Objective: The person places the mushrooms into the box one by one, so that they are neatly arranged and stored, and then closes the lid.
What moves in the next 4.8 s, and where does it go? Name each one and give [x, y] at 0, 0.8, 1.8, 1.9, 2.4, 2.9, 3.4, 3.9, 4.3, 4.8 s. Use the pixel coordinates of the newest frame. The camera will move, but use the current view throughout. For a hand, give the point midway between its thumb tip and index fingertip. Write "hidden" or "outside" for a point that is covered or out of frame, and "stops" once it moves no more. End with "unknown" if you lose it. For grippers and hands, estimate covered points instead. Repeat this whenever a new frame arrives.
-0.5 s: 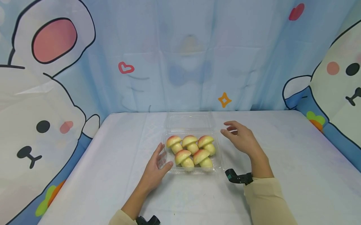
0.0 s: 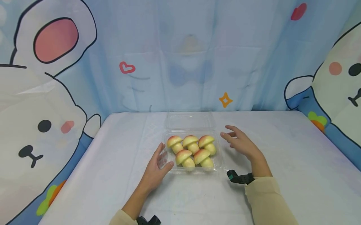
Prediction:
clear plastic hinged box lid: [190, 121] [190, 121] [191, 120] [191, 120] [191, 116] [192, 107] [192, 109] [192, 119] [191, 134] [192, 139]

